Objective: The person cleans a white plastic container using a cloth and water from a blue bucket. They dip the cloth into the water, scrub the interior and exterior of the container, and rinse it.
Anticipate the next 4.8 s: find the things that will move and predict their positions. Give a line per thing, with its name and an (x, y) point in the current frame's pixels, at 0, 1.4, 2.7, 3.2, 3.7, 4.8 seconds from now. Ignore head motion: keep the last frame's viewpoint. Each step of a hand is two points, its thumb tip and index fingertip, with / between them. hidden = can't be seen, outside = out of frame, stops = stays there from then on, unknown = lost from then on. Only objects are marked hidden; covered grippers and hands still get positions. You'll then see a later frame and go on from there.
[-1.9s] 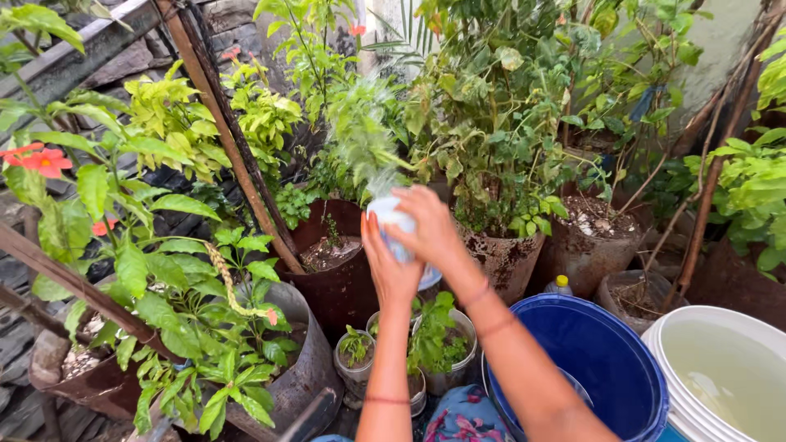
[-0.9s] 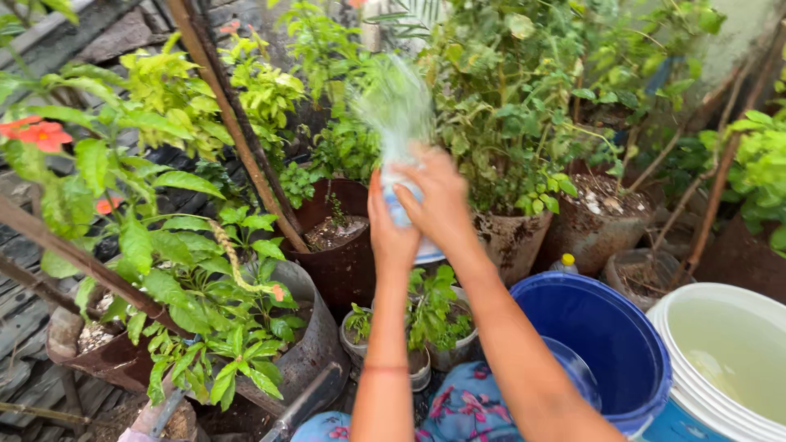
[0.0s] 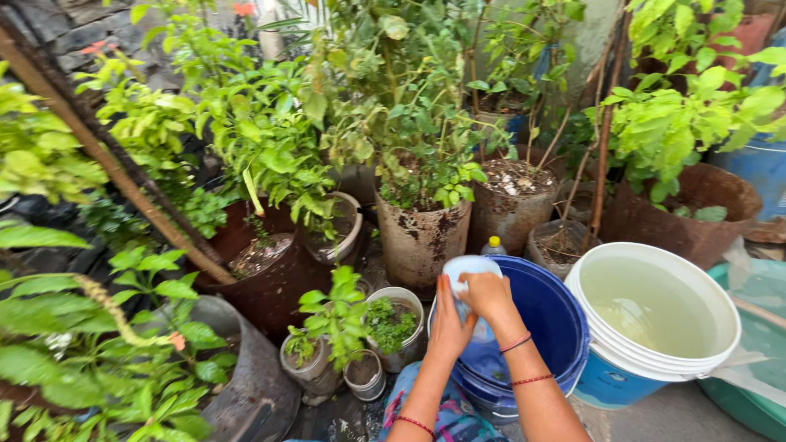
small white plastic container with blue label: (474, 292) (491, 306) (351, 325) (380, 284) (355, 277) (488, 353)
left hand: (476, 312)/(442, 275) (492, 342)/(479, 301) (378, 330)/(313, 314) (408, 321)/(325, 310) (372, 275)/(322, 261) (492, 380)/(478, 346)
right hand: (458, 293)/(460, 281) (481, 303)/(479, 305) (327, 321)/(331, 304) (346, 327)/(355, 311) (337, 264)/(341, 250) (470, 339)/(471, 339)

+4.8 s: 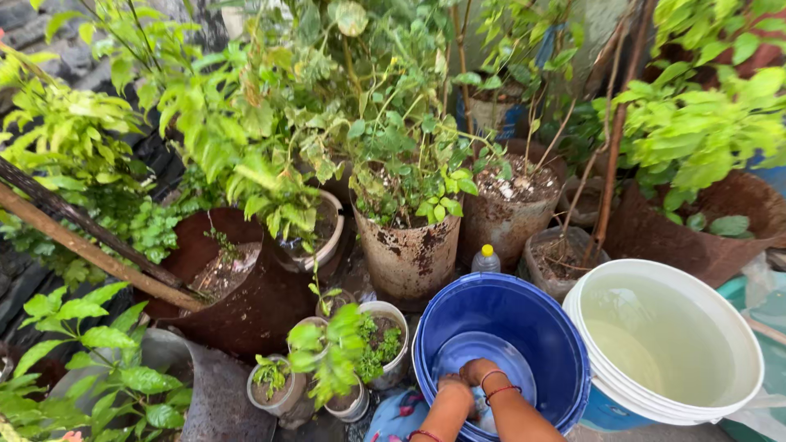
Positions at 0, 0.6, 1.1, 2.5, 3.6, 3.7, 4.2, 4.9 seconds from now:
small white plastic container with blue label: (476, 395) (481, 350) (464, 320) (182, 397) (462, 350) (482, 361) (483, 403) (480, 336)
left hand: (480, 424)/(466, 379) (477, 391)/(467, 339) (474, 361)/(436, 318) (220, 408)/(127, 406) (466, 371)/(429, 323) (478, 390)/(449, 338) (471, 403)/(462, 371) (485, 385)/(464, 336)
right hand: (455, 387)/(457, 384) (466, 347)/(460, 336) (450, 327)/(458, 312) outside/(175, 439) (444, 341)/(452, 319) (465, 360)/(463, 334) (454, 390)/(456, 384) (474, 339)/(467, 333)

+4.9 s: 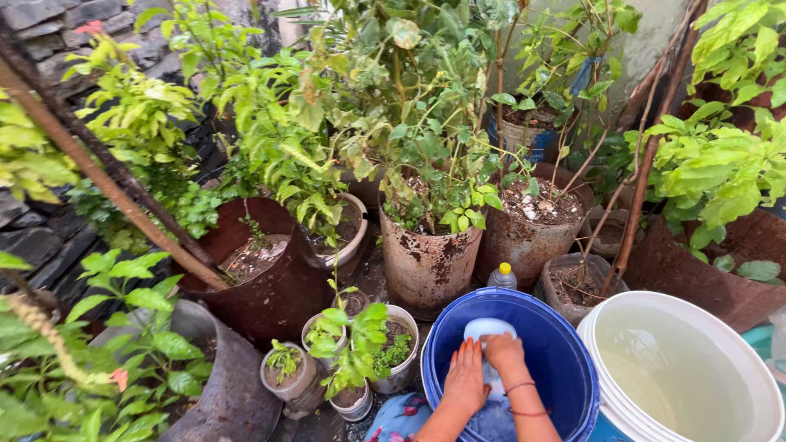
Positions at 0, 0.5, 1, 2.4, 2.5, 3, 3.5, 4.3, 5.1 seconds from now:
small white plastic container with blue label: (489, 344) (429, 310) (161, 288) (320, 311) (357, 311) (481, 395) (485, 409) (491, 349) (236, 395)
left hand: (489, 391)/(473, 342) (449, 346)/(400, 314) (196, 292)/(124, 280) (344, 308)/(290, 285) (382, 318)/(328, 288) (483, 404)/(460, 357) (474, 402)/(468, 380) (485, 391)/(474, 343) (314, 408)/outside
right hand: (483, 346)/(476, 340) (417, 332)/(429, 318) (138, 298)/(137, 263) (306, 302)/(315, 281) (346, 304)/(356, 285) (472, 374)/(471, 358) (461, 383)/(464, 381) (483, 344)/(476, 339) outside/(193, 398)

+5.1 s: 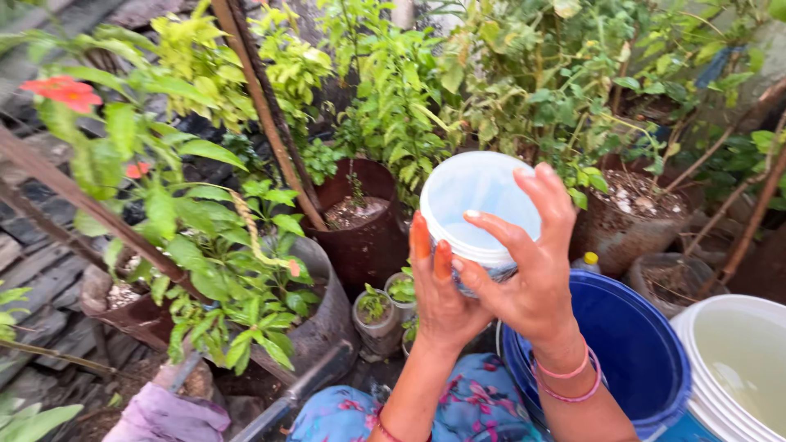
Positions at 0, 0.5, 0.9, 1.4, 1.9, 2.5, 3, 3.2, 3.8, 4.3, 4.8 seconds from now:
small white plastic container with blue label: (483, 223) (326, 233) (374, 208) (329, 207) (485, 250) (557, 363) (548, 368) (549, 358) (580, 291) (563, 232) (348, 188)
left hand: (505, 265)/(439, 238) (357, 236)/(290, 213) (401, 232)/(336, 200) (347, 203)/(285, 182) (494, 269)/(456, 229) (547, 369)/(543, 340) (537, 372)/(534, 358) (539, 370)/(535, 351) (575, 334)/(554, 281) (571, 282)/(512, 246) (385, 213)/(327, 183)
right hand: (451, 255)/(469, 211) (318, 224)/(322, 198) (361, 221)/(369, 202) (306, 193)/(308, 173) (473, 249)/(485, 237) (551, 351)/(546, 339) (534, 342)/(536, 342) (533, 339)/(532, 336) (571, 295)/(572, 283) (528, 266)/(546, 239) (346, 195)/(357, 180)

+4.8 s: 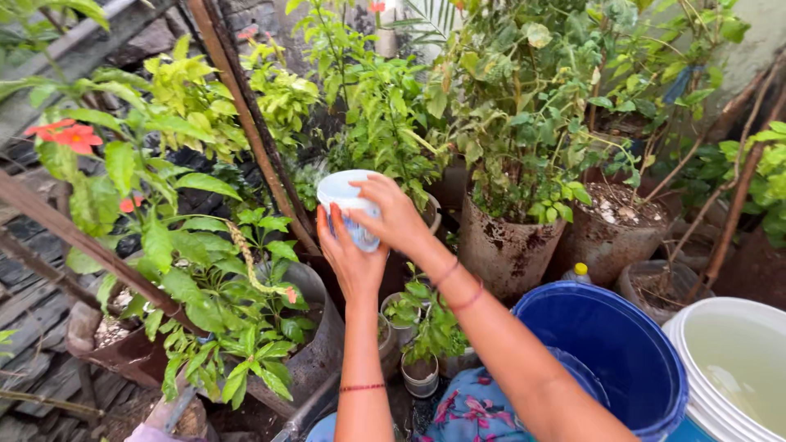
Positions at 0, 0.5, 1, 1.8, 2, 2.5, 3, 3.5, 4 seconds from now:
small white plastic container with blue label: (352, 209) (459, 199) (436, 256) (565, 376) (559, 384) (554, 377) (568, 354) (594, 372) (540, 275)
left hand: (388, 231)/(332, 205) (468, 242)/(407, 226) (463, 271)/(409, 238) (562, 386)/(544, 343) (548, 396)/(539, 367) (549, 394)/(544, 377) (558, 383)/(551, 342) (595, 373)/(572, 324) (559, 309)/(513, 266)
right hand: (351, 216)/(360, 201) (436, 242)/(453, 226) (423, 249)/(433, 234) (559, 367)/(549, 354) (544, 375)/(533, 366) (535, 358)/(533, 355) (556, 340)/(550, 331) (584, 329)/(582, 323) (528, 298)/(535, 282)

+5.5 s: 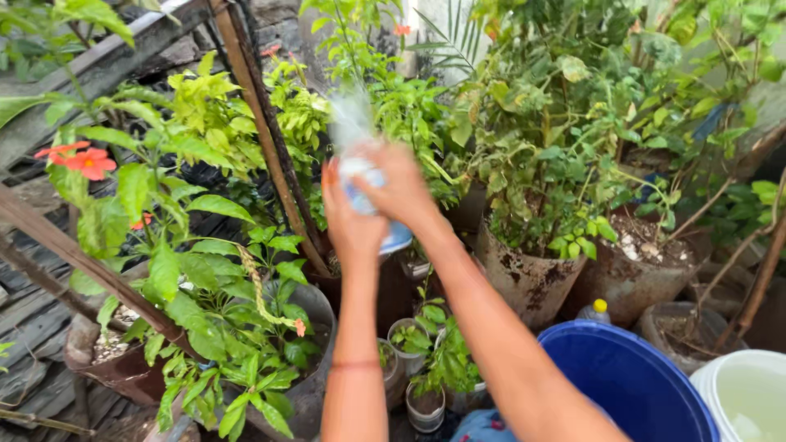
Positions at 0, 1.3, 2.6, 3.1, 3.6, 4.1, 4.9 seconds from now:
small white plastic container with blue label: (371, 203) outside (598, 388) (621, 346) (606, 288) (453, 286) (448, 273)
left hand: (383, 199)/(334, 165) (589, 431)/(570, 389) (590, 427)/(584, 382) (624, 400)/(592, 337) (584, 327)/(534, 299) (466, 310)/(421, 279) (460, 275)/(411, 246)
right hand: (360, 182)/(364, 156) (589, 422)/(583, 400) (587, 375)/(576, 366) (602, 339)/(615, 327) (569, 318)/(595, 311) (436, 296)/(442, 279) (429, 263)/(438, 255)

